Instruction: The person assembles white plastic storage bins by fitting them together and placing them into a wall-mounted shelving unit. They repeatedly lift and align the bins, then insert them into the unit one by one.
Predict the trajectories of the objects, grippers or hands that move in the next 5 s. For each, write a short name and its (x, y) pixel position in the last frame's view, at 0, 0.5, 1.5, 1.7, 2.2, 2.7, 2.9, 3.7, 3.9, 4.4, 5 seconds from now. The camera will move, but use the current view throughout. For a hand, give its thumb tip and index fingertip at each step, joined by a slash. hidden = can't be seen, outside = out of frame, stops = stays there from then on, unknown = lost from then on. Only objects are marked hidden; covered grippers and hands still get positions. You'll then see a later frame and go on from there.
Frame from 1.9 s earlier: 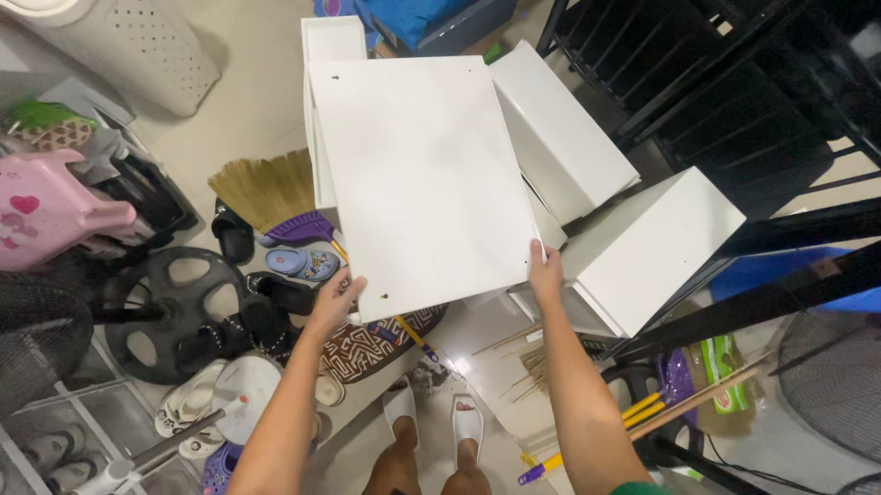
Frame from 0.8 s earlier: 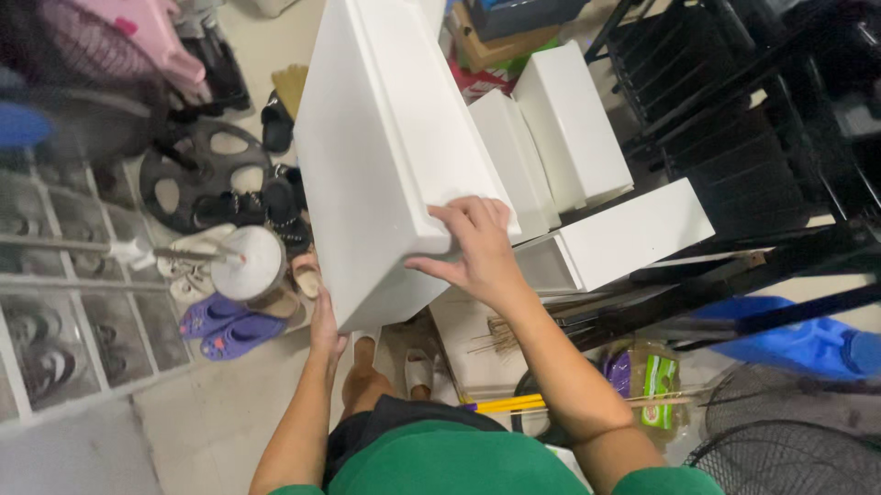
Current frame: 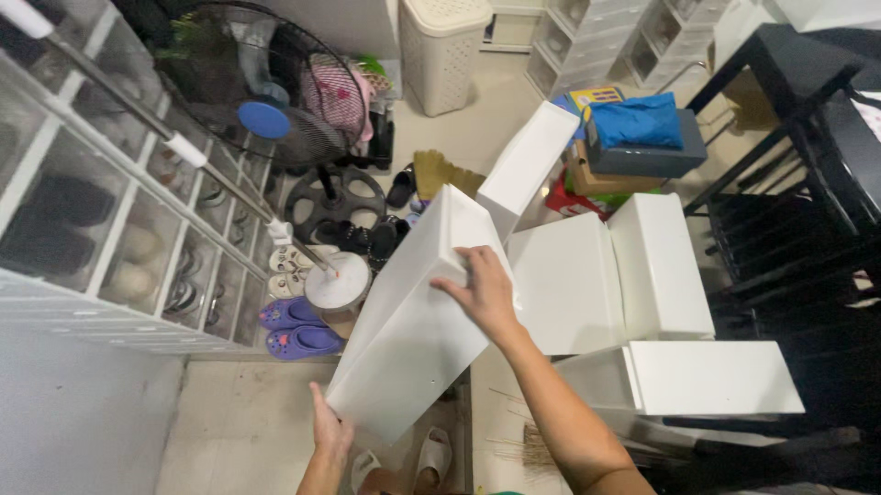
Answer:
white plastic storage bin: (417, 316) (394, 368) (336, 406) (299, 426) (236, 484) (263, 452) (268, 449) (276, 443) (282, 441) (263, 446) outside
left hand: (311, 384)/(346, 376) (303, 435)/(301, 426) (283, 494)/(240, 462) (227, 491)/(199, 473) (201, 476)/(175, 452) (211, 477)/(179, 442) (218, 472)/(184, 439) (260, 479)/(221, 459) outside outside outside
right hand: (435, 283)/(461, 252) (442, 284)/(466, 263) (391, 316)/(417, 278) (354, 341)/(374, 303) outside/(252, 468) (248, 433)/(224, 475) (241, 439)/(224, 456) (256, 429)/(237, 445) (251, 434)/(230, 444) (246, 431)/(223, 446) (257, 441)/(257, 421)

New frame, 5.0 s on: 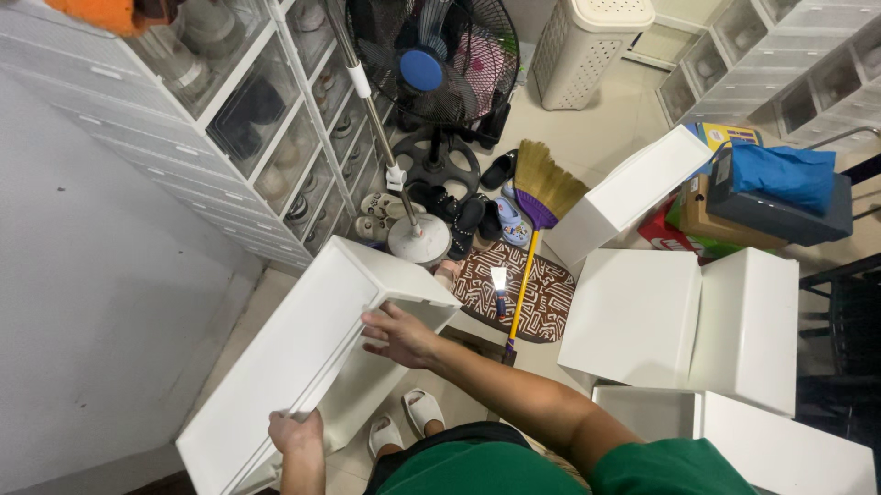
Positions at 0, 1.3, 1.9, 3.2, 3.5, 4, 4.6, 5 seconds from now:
white plastic storage bin: (317, 364) (272, 375) (235, 389) (227, 351) (205, 340) (158, 344) (130, 380) (130, 392)
left hand: (275, 409)/(278, 395) (174, 423)/(208, 410) (163, 460)/(190, 443) (227, 419)/(231, 416) (208, 407)/(209, 404) (159, 408)/(156, 409) (122, 439)/(121, 436) (107, 455)/(114, 442)
right hand: (366, 317)/(364, 306) (311, 265)/(304, 279) (284, 299)/(284, 307) (283, 304)/(278, 307) (265, 292)/(261, 293) (229, 289)/(223, 290) (189, 313)/(181, 312) (215, 282)/(208, 288)

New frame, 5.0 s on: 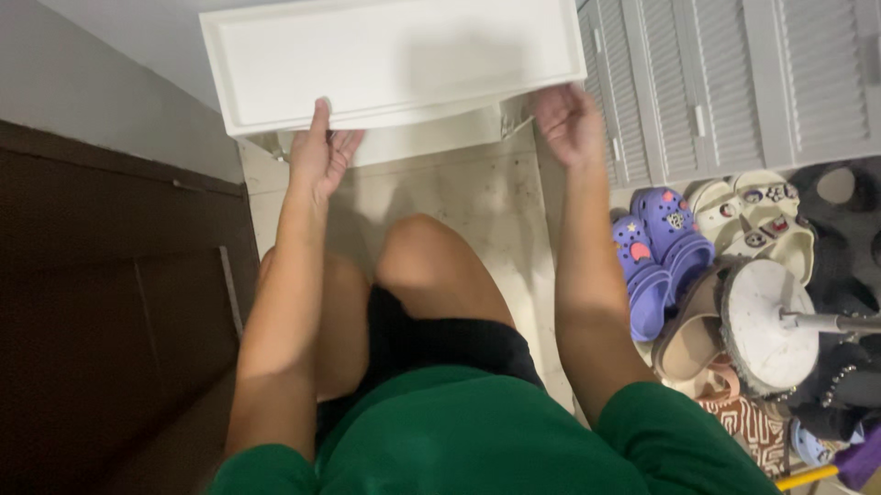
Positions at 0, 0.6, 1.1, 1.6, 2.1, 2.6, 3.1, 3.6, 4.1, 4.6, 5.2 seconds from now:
white plastic storage bin: (396, 76) (424, 65) (439, 66) (457, 90) (472, 99) (487, 69) (472, 62) (466, 55) (461, 50) (460, 58) (463, 29)
left hand: (319, 100)/(333, 98) (314, 104)/(323, 101) (320, 91)/(332, 88) (283, 40)/(306, 40) outside/(296, 16) outside outside (287, 115)/(242, 100) (277, 122)/(249, 111) (270, 122)/(241, 107) (269, 98)/(243, 85)
right hand: (575, 84)/(560, 81) (566, 67)/(565, 59) (600, 40)/(591, 31) outside outside outside (660, 69)/(701, 17) (658, 53)/(705, 2) (656, 45)/outside (661, 48)/outside (657, 47)/(712, 3)

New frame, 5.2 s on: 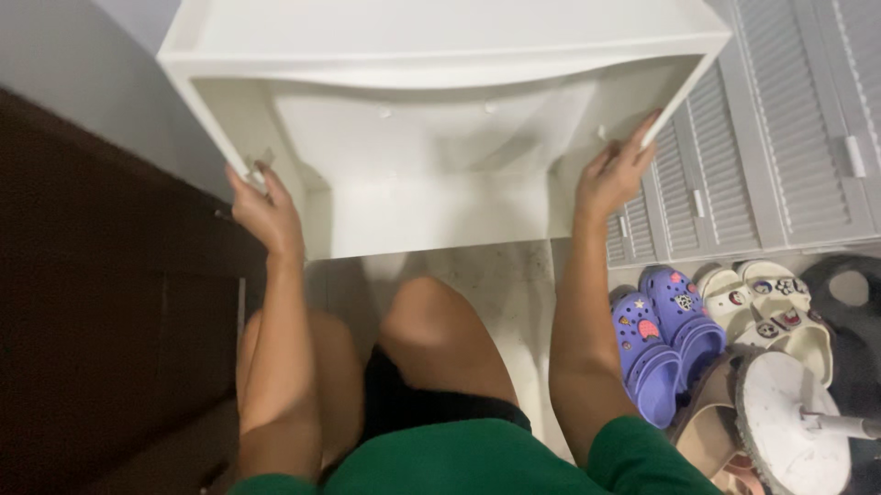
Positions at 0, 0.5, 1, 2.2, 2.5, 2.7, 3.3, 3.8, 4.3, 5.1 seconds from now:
white plastic storage bin: (440, 121) (453, 114) (464, 112) (459, 126) (464, 122) (460, 128) (450, 143) (417, 140) (392, 132) (381, 105)
left hand: (260, 165)/(239, 152) (257, 135)/(235, 121) (233, 120)/(241, 123) (260, 109)/(260, 105) unknown
right hand: (617, 150)/(658, 113) (645, 164)/(686, 126) (651, 165)/(698, 138) (633, 147)/(635, 149) (622, 155)/(623, 157) unknown

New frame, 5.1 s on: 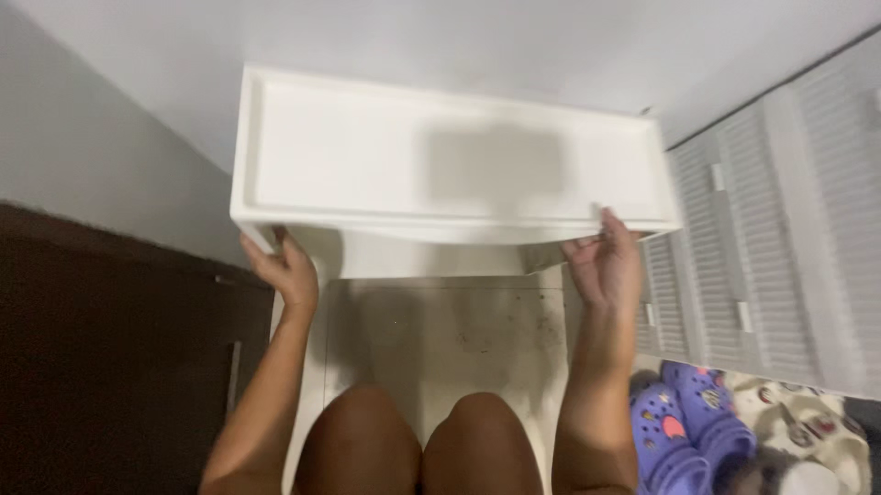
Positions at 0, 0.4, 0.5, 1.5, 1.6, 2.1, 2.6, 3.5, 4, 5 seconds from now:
white plastic storage bin: (452, 172) (457, 203) (473, 200) (511, 284) (514, 271) (524, 211) (524, 209) (521, 204) (509, 215) (513, 240)
left hand: (282, 229)/(263, 218) (276, 233)/(313, 209) (260, 246)/(307, 212) (327, 343)/(368, 331) (334, 332)/(377, 327) (362, 247)/(398, 256) (373, 240)/(401, 249) (362, 229)/(386, 235) (365, 249)/(393, 254) (366, 265)/(387, 259)
right hand: (605, 217)/(612, 204) (574, 243)/(574, 232) (582, 253)/(578, 236) (631, 338)/(617, 311) (635, 324)/(623, 297) (633, 240)/(621, 227) (629, 237)/(615, 224) (644, 240)/(631, 219) (619, 250)/(613, 248) (714, 227)/(658, 219)

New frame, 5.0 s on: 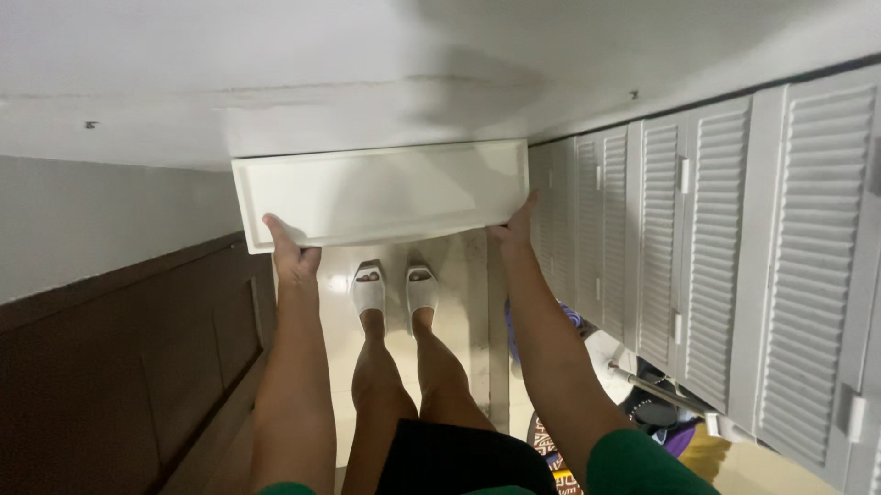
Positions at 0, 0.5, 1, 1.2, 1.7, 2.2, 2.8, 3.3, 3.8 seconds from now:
white plastic storage bin: (385, 195) (381, 199) (390, 168) (391, 169) (383, 161) (384, 154) (366, 152) (354, 193) (326, 245)
left hand: (264, 217)/(286, 206) (258, 220)/(283, 218) (269, 183)/(301, 190) (274, 180)/(304, 193) (271, 189)/(282, 188) (280, 189)/(289, 180) (285, 191)/(286, 185) (276, 206)/(261, 207) (267, 246)/(251, 248)
right hand: (535, 190)/(504, 177) (533, 190)/(501, 177) (502, 190)/(519, 208) (465, 196)/(464, 194) (436, 196)/(426, 196) (358, 195)/(349, 189) (353, 176)/(349, 175) (359, 193)/(360, 190) (375, 224)/(361, 209)

